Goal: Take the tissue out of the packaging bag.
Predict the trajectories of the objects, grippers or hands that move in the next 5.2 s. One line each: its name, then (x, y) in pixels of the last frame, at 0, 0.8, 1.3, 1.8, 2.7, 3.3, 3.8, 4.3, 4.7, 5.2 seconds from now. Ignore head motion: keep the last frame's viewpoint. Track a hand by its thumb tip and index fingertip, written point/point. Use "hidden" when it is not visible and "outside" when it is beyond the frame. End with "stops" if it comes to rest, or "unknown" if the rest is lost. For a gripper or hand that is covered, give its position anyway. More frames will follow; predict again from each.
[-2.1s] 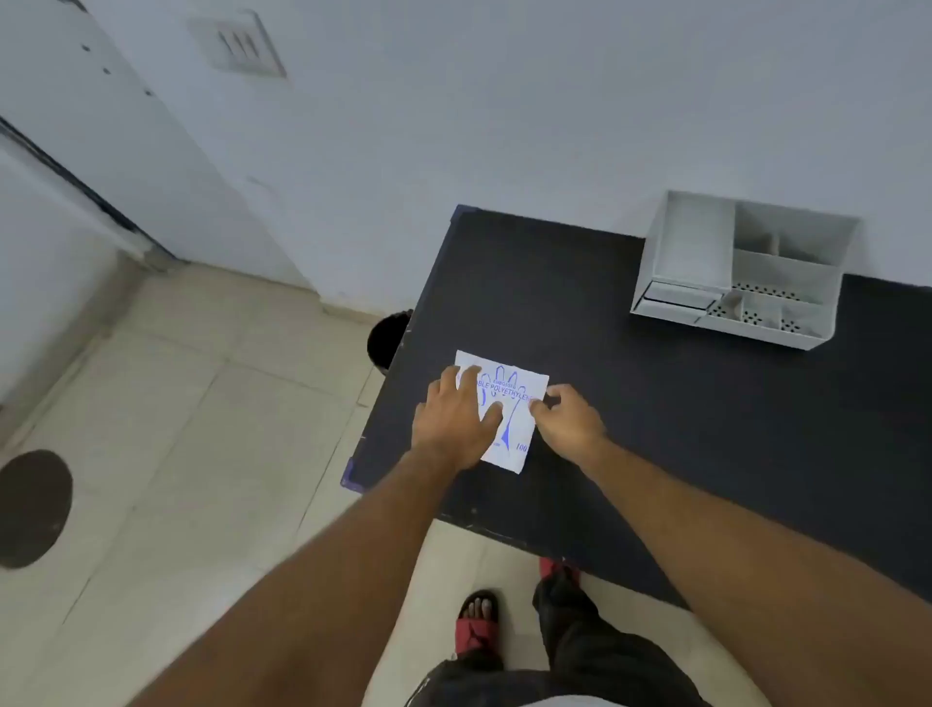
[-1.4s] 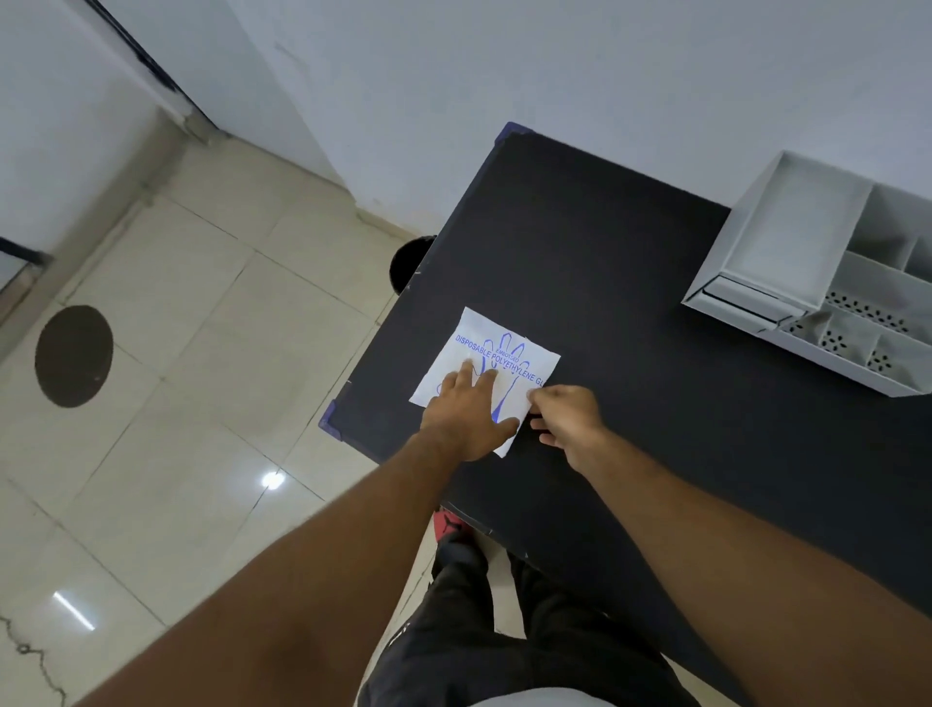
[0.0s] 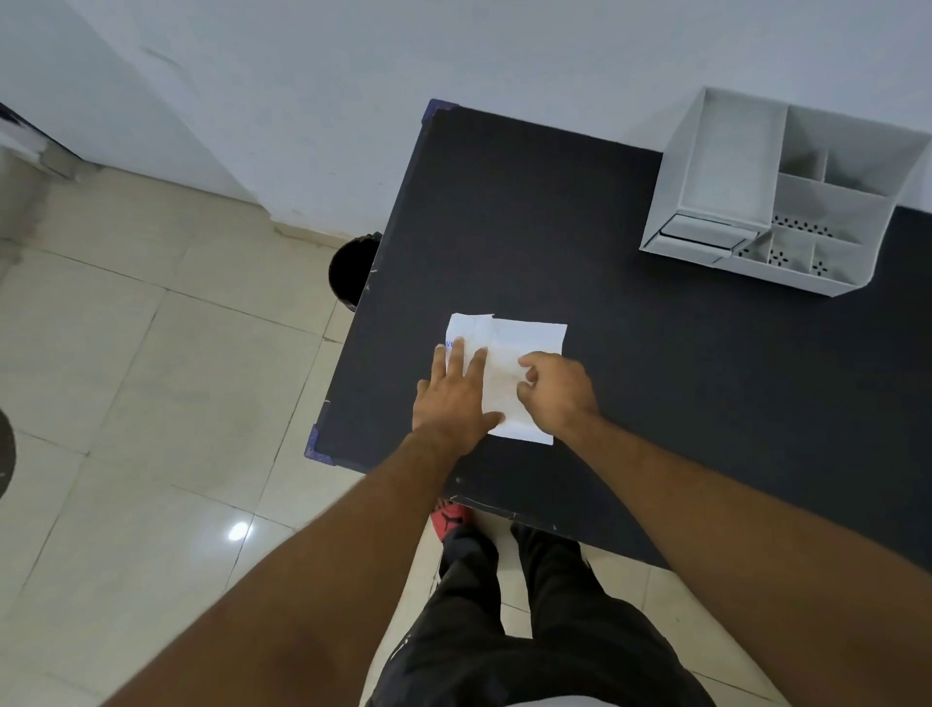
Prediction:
white packaging bag with blue print: (502, 375) (503, 374) (498, 372) (502, 370) (549, 279) (517, 339) (525, 319) (523, 321) (533, 312) (511, 319)
left hand: (502, 409)/(478, 345) (505, 408)/(476, 341) (504, 406)/(469, 338) (451, 347)/(448, 327) (447, 296)/(471, 313) (438, 316)/(446, 311) (493, 287)/(497, 290) (511, 267)/(516, 278) (529, 260)/(537, 265) (490, 269)/(501, 271)
right hand: (524, 380)/(525, 355) (514, 370)/(523, 384) (518, 353)/(513, 360) (509, 363)/(508, 344) (541, 313)/(539, 285) (564, 367)/(569, 366) (568, 357)/(578, 355) (577, 357)/(586, 348) (571, 355)/(576, 349) (569, 347)/(579, 337)

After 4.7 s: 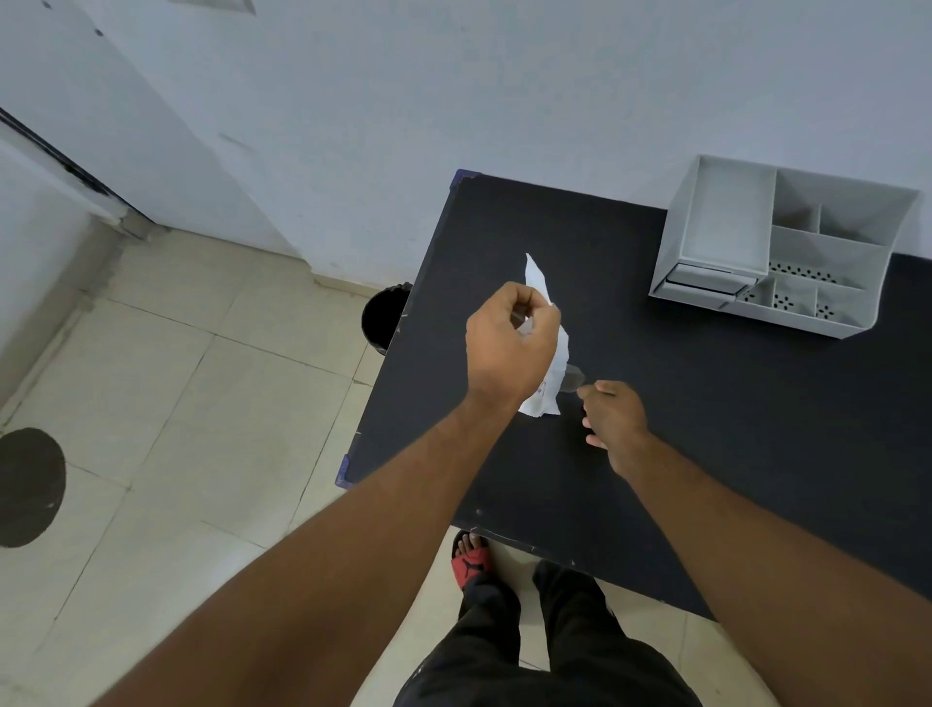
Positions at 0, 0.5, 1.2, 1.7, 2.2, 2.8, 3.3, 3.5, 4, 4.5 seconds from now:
white packaging bag with blue print: (548, 350) (528, 356) (460, 371) (455, 368) (457, 365) (455, 367) (461, 361) (463, 359) (476, 354) (474, 355)
left hand: (541, 303)/(547, 307) (507, 310)/(517, 313) (459, 399)/(437, 348) (518, 429)/(490, 363) (492, 394)/(488, 389) (512, 420)/(503, 413) (501, 407)/(489, 407) (500, 401)/(494, 401) (518, 415)/(494, 367) (509, 427)/(496, 365)
right hand: (585, 391)/(591, 386) (583, 384)/(593, 375) (548, 389)/(544, 386) (545, 406)/(509, 389) (525, 393)/(527, 389) (521, 384)/(522, 385) (530, 363)/(528, 367) (534, 371)/(533, 373) (529, 397)/(522, 382) (536, 398)/(534, 391)

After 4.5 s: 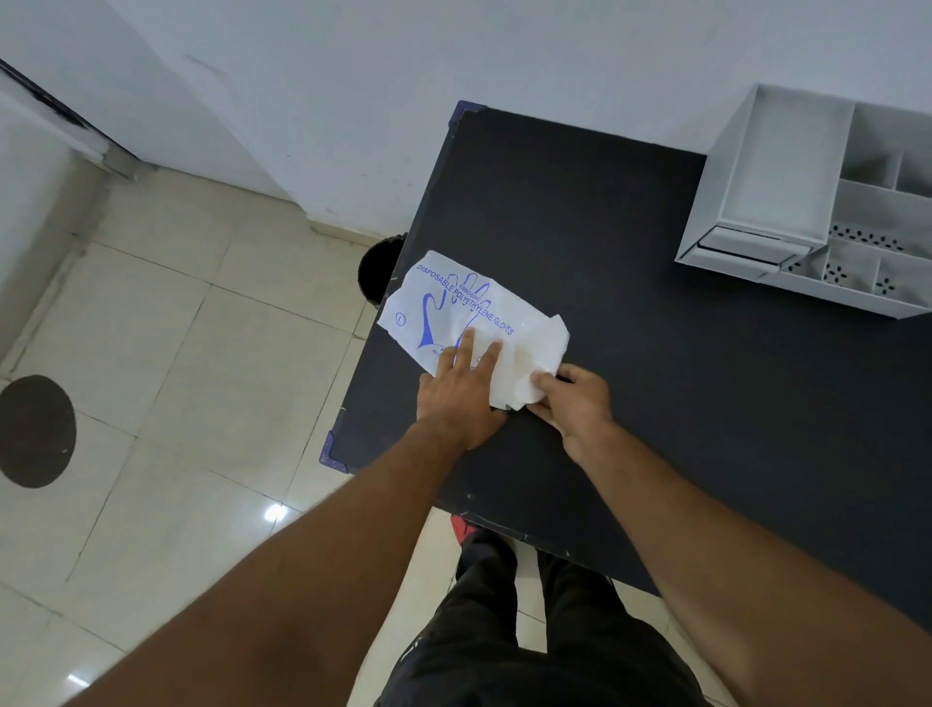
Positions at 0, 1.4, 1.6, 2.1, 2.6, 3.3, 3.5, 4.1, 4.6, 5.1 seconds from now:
folded white tissue: hidden (555, 371) (554, 366) (559, 358) (566, 365) (566, 356) (562, 366) (568, 370) (571, 384) (593, 376)
left hand: (505, 409)/(494, 340) (539, 401)/(547, 310) (537, 401)/(545, 309) (532, 399)/(541, 307) (529, 400)/(544, 304) (544, 417)/(527, 321) (525, 411)/(512, 330) (515, 406)/(512, 331) (523, 414)/(526, 330) (537, 403)/(521, 317)
right hand: (536, 379)/(534, 371) (568, 352)/(564, 354) (571, 343)/(573, 339) (584, 322)/(581, 321) (579, 346)/(586, 339) (578, 377)/(594, 353) (585, 380)/(597, 354) (592, 376)/(608, 360) (605, 367)/(603, 373) (622, 350)/(624, 351)

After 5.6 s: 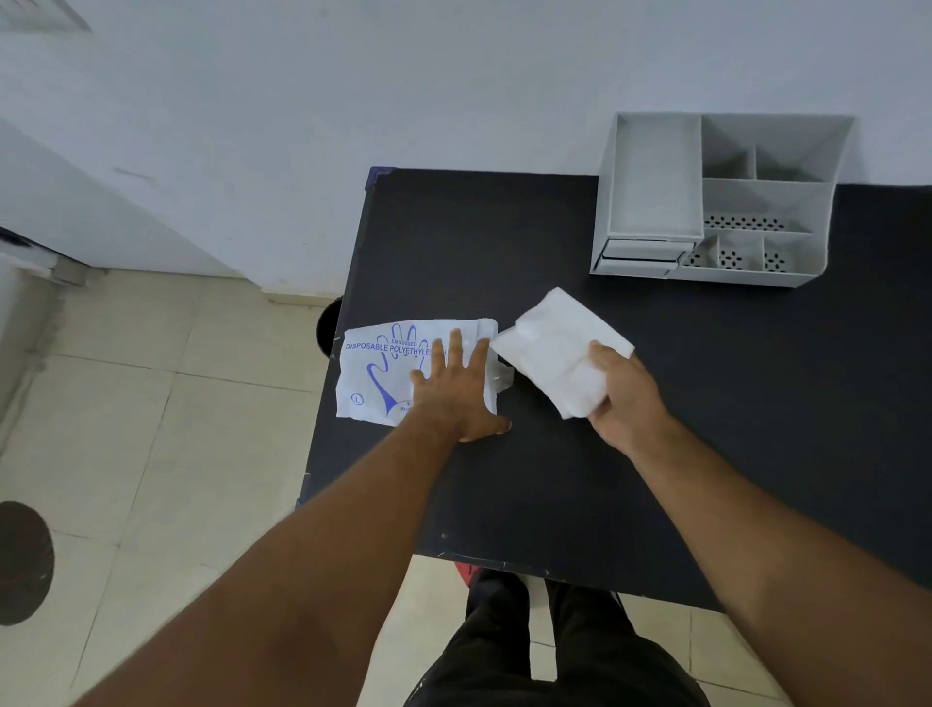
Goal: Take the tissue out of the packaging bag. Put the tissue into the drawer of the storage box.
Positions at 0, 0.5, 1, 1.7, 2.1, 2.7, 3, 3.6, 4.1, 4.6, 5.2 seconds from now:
folded white tissue: (564, 351) (617, 298) (579, 261) (558, 241) (571, 250) (559, 281) (562, 286) (621, 269) (646, 319) (638, 308) (646, 297)
small grey plastic drawer: (647, 251) (647, 251) (647, 251) (642, 252) (648, 276) (638, 304) stops
left hand: (514, 422)/(483, 333) (592, 332)/(612, 319) (560, 259)/(557, 254) (547, 228)/(537, 227) (554, 249)/(565, 245) (545, 273)/(543, 268) (548, 280)/(549, 274) (605, 262)/(608, 255) (626, 298)/(618, 282) (623, 285)/(619, 277) (625, 285)/(620, 246)
right hand: (586, 345)/(585, 333) (648, 304)/(652, 281) (664, 277)/(658, 273) (648, 252)/(637, 260) (658, 294)/(647, 308) (643, 357)/(629, 371) (647, 369)/(624, 388) (661, 265)/(649, 273) (682, 313)/(680, 290) (669, 306)/(686, 278) (674, 306)/(685, 272)

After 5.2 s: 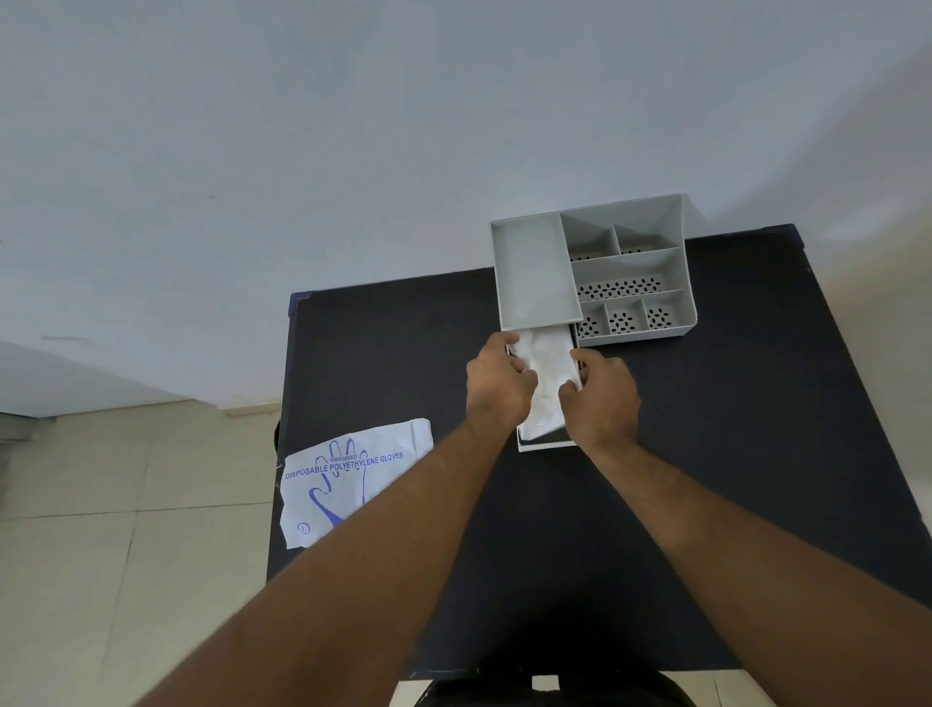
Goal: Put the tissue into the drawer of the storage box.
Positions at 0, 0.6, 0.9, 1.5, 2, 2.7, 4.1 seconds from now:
left hand: (524, 374)/(513, 338) (522, 391)/(520, 340) (518, 381)/(515, 341) (511, 398)/(525, 361) (510, 399)/(516, 374) (517, 403)/(526, 361) (517, 366)/(493, 343)
right hand: (572, 383)/(575, 350) (570, 388)/(571, 362) (563, 381)/(565, 360) (538, 373)/(520, 357) (533, 381)/(521, 348) (529, 392)/(530, 349) (525, 382)/(514, 336)

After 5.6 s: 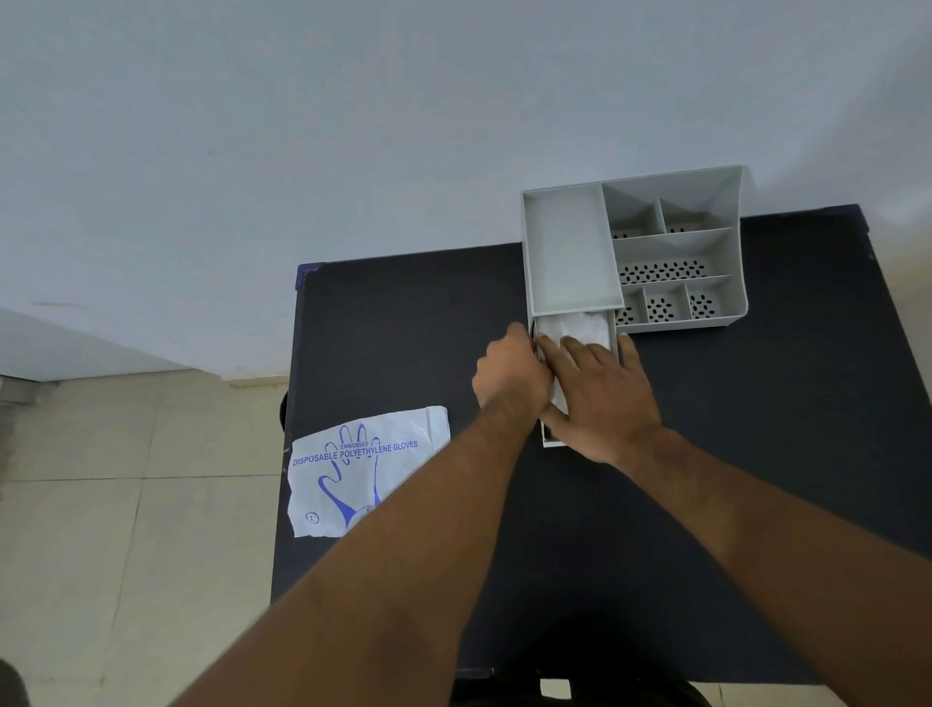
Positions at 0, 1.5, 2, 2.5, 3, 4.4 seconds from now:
folded white tissue: (574, 372) (571, 372) (573, 371) (574, 372) (575, 360) (582, 344)
small grey plastic drawer: (578, 379) (578, 379) (578, 379) (577, 378) (575, 367) (584, 351)
left hand: (534, 354)/(529, 351) (540, 358)/(522, 346) (556, 364)/(535, 358) (552, 390)/(556, 410) (548, 378)/(538, 399) (557, 381)/(552, 374)
right hand: (536, 399)/(547, 337) (545, 396)/(551, 364) (536, 385)/(557, 333) (543, 387)/(553, 327) (548, 403)/(558, 371) (549, 399)/(563, 368)

